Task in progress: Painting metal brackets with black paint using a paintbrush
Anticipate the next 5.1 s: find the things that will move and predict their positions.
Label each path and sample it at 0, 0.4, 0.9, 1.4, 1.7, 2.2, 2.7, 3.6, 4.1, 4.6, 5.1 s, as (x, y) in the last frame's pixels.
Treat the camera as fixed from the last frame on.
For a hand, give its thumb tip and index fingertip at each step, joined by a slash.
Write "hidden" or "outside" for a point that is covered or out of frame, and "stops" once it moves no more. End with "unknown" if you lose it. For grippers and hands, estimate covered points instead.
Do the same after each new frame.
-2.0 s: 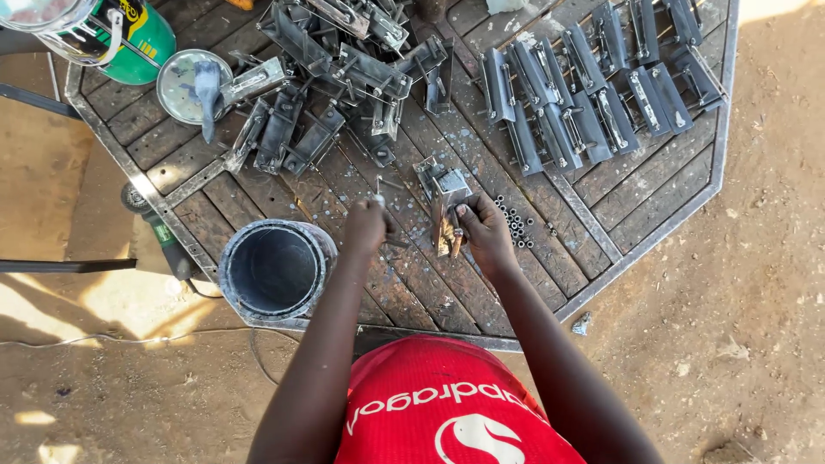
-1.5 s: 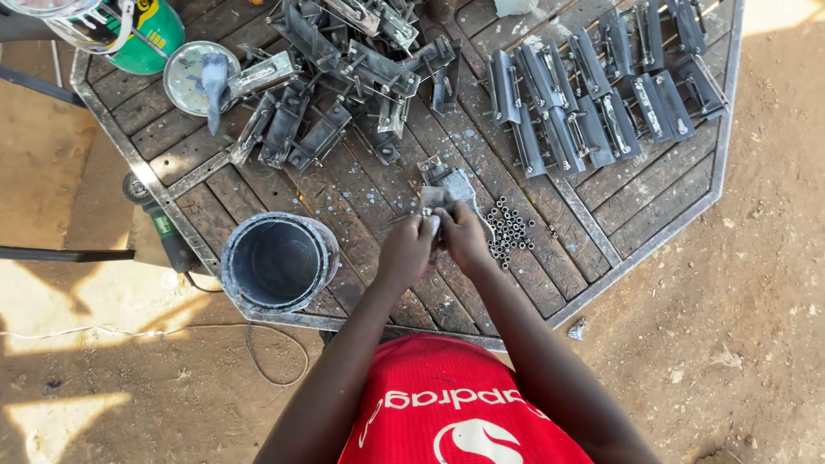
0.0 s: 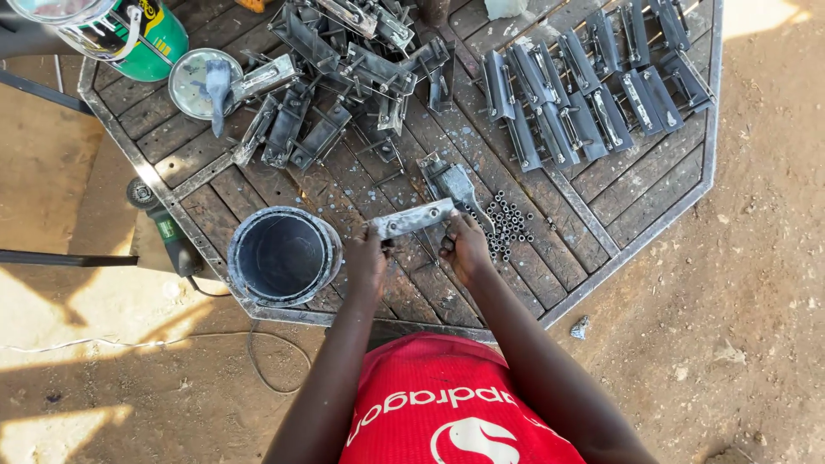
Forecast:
metal angle bracket with holes: (412, 219) (412, 229) (406, 234) (337, 219) (275, 228) (195, 257) (167, 237) (182, 230) (203, 229) (195, 247) (208, 247)
paintbrush with worn dark handle: (463, 192) (463, 192) (463, 192) (463, 192) (463, 192) (463, 192) (473, 193) (267, 249) (286, 252) (295, 247) (279, 238)
left hand: (375, 225)/(386, 234) (378, 223)/(385, 226) (373, 245)/(377, 247) (307, 246)/(317, 253) (245, 269)/(260, 274) (172, 298)/(180, 299) (143, 272)/(153, 276) (150, 259)/(164, 264) (172, 250)/(186, 253) (161, 265)/(178, 274) (177, 267)/(193, 275)
right hand: (453, 214)/(452, 218) (448, 215)/(447, 218) (454, 230)/(453, 230) (441, 241)/(435, 230) (464, 258)/(463, 248) (455, 214)/(481, 192) (483, 193)/(488, 189) (245, 259)/(257, 250) (277, 248)/(291, 250) (283, 256)/(287, 245) (263, 260)/(275, 247)

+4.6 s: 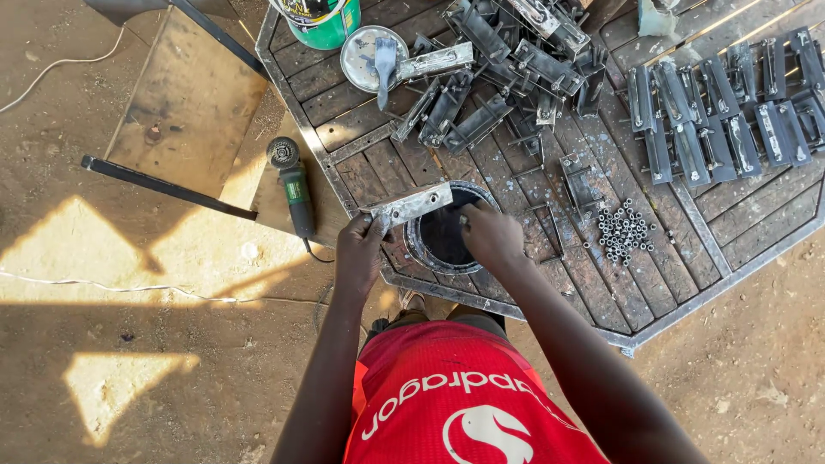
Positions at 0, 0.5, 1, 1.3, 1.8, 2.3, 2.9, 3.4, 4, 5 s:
metal angle bracket with holes: (411, 206) (408, 208) (398, 200) (400, 204) (405, 203) (409, 196) (412, 191) (409, 189) (416, 193) (426, 208)
paintbrush with worn dark handle: (464, 222) (452, 210) (446, 217) (449, 221) (447, 219) (457, 220) (448, 236) (457, 228) (517, 225) (489, 195)
left hand: (380, 217)/(390, 228) (378, 223)/(388, 232) (370, 221)/(382, 223) (374, 222)/(385, 223) (378, 221)/(389, 222) (384, 212)/(397, 223) (383, 209)/(392, 217) (381, 208)/(394, 216) stops
right hand: (461, 228)/(460, 218) (444, 228)/(449, 219) (444, 224)/(444, 212) (448, 232)/(448, 219) (446, 225)/(445, 212) (449, 222)/(452, 208) (445, 229)/(449, 237) (466, 226)/(462, 231) (523, 216)/(536, 230) (494, 191)/(495, 190)

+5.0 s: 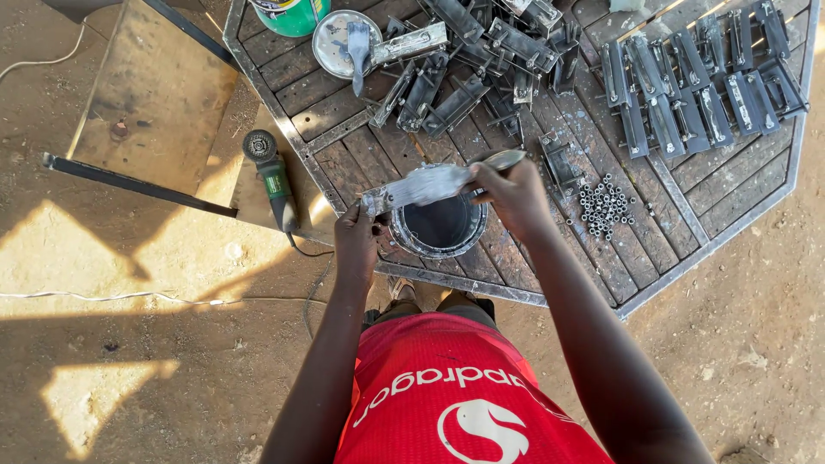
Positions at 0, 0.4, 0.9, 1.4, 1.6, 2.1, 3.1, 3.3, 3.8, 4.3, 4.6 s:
metal angle bracket with holes: (407, 192) (415, 193) (416, 191) (420, 191) (418, 192) (430, 195) (454, 205) (470, 214) (441, 204) (441, 190) (424, 202)
paintbrush with worn dark handle: (469, 174) (474, 176) (505, 174) (465, 183) (515, 172) (542, 172) (544, 180) (487, 171) (530, 172) (490, 163) (522, 169)
left hand: (368, 202)/(380, 199) (376, 206)/(387, 202) (374, 204)/(382, 196) (389, 197)/(401, 190) (378, 200)/(386, 192) (389, 204)/(398, 198) (425, 214)/(428, 204) (444, 215)/(446, 206) (408, 215)/(414, 204) (411, 207)/(417, 195) (390, 217)/(394, 204)
right hand: (473, 168)/(474, 168) (482, 170)/(483, 164) (517, 170)/(516, 166) (470, 181)/(467, 177) (526, 170)/(525, 165) (547, 170)/(549, 168) (540, 176)/(549, 180) (484, 169)/(488, 170) (536, 169)/(536, 175) (498, 150)/(499, 150) (529, 160)/(529, 159)

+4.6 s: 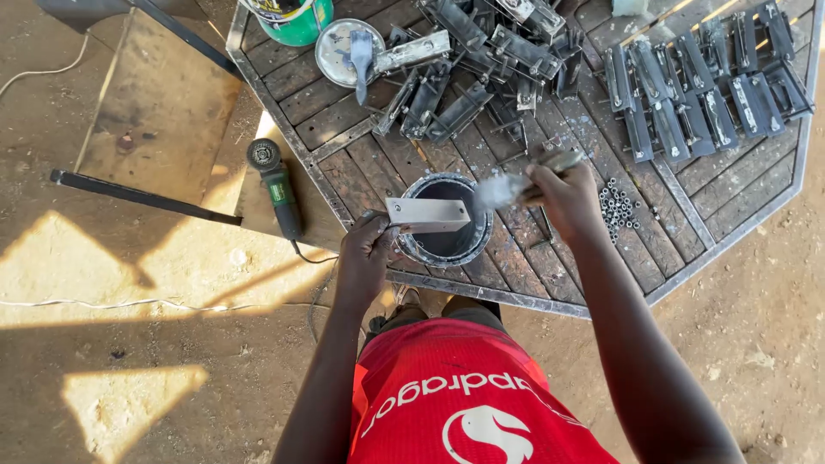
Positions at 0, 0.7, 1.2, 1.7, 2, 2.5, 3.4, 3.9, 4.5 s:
metal angle bracket with holes: (428, 214) (424, 203) (417, 202) (423, 189) (430, 185) (438, 188) (428, 227) (367, 208) (386, 189)
paintbrush with worn dark handle: (526, 179) (510, 164) (532, 170) (521, 172) (521, 179) (511, 183) (493, 176) (456, 205) (442, 206)
left hand: (395, 230)/(399, 216) (390, 213)/(395, 208) (380, 215)/(384, 203) (385, 198)/(389, 193) (400, 196)/(402, 194) (431, 188)/(430, 193) (418, 219)/(409, 223) (346, 230)/(348, 244) (349, 211)/(349, 224)
right hand: (533, 171)/(533, 169) (522, 155)/(520, 150) (541, 161)/(539, 159) (530, 168)/(526, 161) (511, 185)/(506, 171) (462, 206)/(459, 197) (431, 213)/(435, 208) (456, 205)/(454, 202) (437, 216)/(435, 207)

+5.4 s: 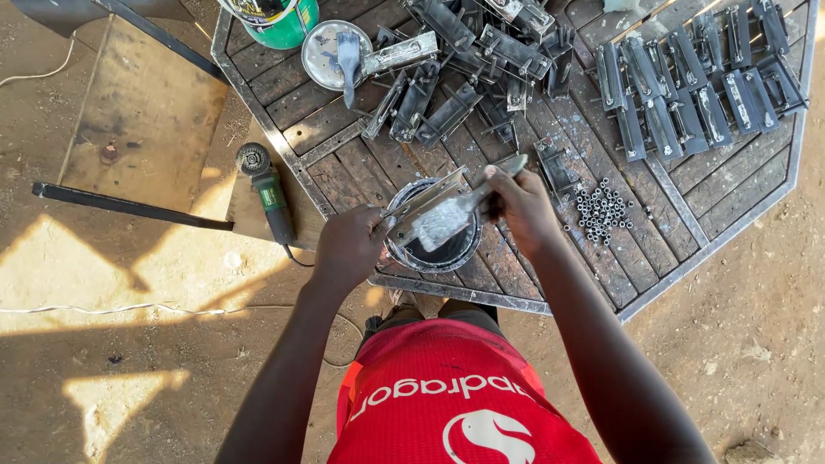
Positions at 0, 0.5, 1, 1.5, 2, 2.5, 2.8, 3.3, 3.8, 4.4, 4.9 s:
paintbrush with worn dark handle: (468, 202) (457, 202) (485, 186) (492, 179) (525, 178) (473, 181) (477, 182) (509, 174) (540, 173) (523, 167) (546, 167)
left hand: (385, 225)/(384, 232) (396, 220)/(393, 230) (393, 224)/(392, 229) (379, 228)/(379, 232) (379, 222)/(373, 232) (380, 200)/(385, 221) (378, 202)/(387, 218) (370, 199)/(378, 210) (360, 196)/(371, 213) (376, 198)/(386, 214) (365, 199)/(379, 199)
right hand: (488, 170)/(482, 186) (478, 170)/(475, 183) (508, 157)/(505, 171) (521, 155)/(518, 168) (548, 155)/(543, 166) (490, 178)/(485, 179) (492, 176)/(488, 170) (527, 177)/(521, 170) (550, 166)/(550, 170) (546, 162)/(542, 160) (557, 163)/(554, 162)

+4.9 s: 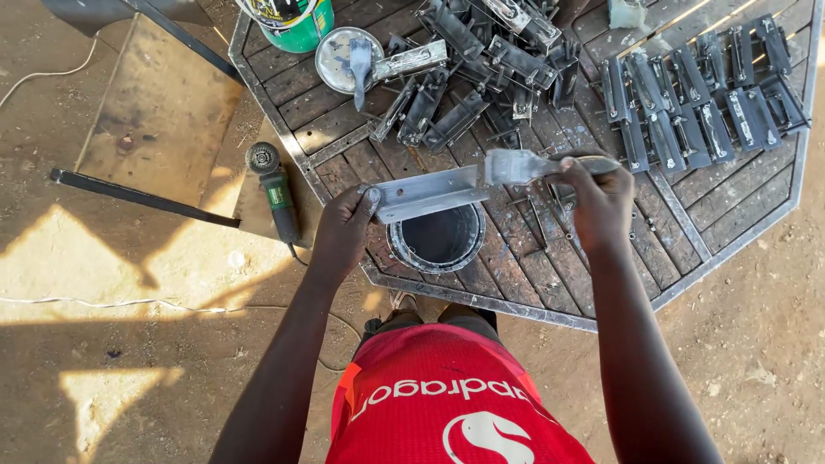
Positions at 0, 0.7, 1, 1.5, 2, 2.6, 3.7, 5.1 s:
metal angle bracket with holes: (429, 195) (438, 209) (440, 215) (444, 227) (438, 226) (442, 239) (383, 204) (403, 202)
paintbrush with worn dark handle: (548, 166) (542, 181) (498, 200) (492, 210) (554, 200) (598, 199) (485, 218) (502, 188)
left hand: (370, 194)/(383, 195) (390, 199)/(392, 220) (389, 208)/(392, 225) (395, 213)/(396, 232) (385, 219)/(394, 232) (399, 233)/(403, 232) (344, 227)/(351, 232) (381, 248)/(381, 248)
right hand: (558, 162)/(555, 161) (561, 165)/(563, 166) (517, 178)/(516, 177) (508, 189)/(510, 193) (565, 198)/(569, 201) (616, 191)/(616, 196) (489, 244)/(482, 232) (537, 175)/(533, 180)

